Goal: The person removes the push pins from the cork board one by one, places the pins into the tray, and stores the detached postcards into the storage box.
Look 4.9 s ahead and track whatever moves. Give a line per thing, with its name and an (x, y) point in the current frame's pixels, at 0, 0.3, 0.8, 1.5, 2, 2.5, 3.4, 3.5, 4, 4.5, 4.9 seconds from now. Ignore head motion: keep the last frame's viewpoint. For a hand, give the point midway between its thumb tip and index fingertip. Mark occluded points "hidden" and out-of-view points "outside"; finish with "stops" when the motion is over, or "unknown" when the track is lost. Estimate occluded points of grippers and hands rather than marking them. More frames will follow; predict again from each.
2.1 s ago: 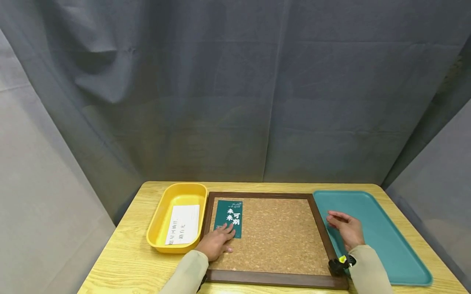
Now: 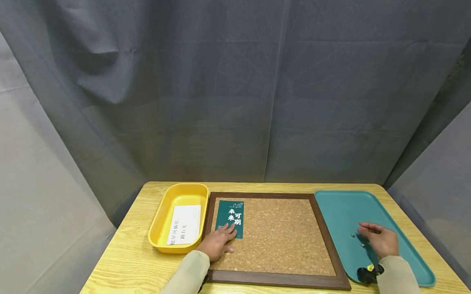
right hand: (363, 223) (363, 224) (364, 224) (360, 222) (333, 209) (298, 202) (261, 201) (259, 201) (255, 200) stops

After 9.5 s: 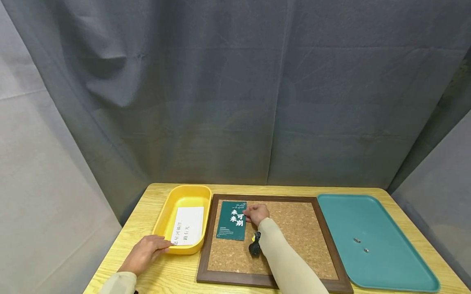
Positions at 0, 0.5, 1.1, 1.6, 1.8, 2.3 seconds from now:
teal postcard with white characters: (232, 220) (232, 221) (232, 220) (230, 214) (226, 209) (211, 209)
right hand: (251, 209) (251, 210) (252, 208) (250, 202) (247, 198) (231, 197)

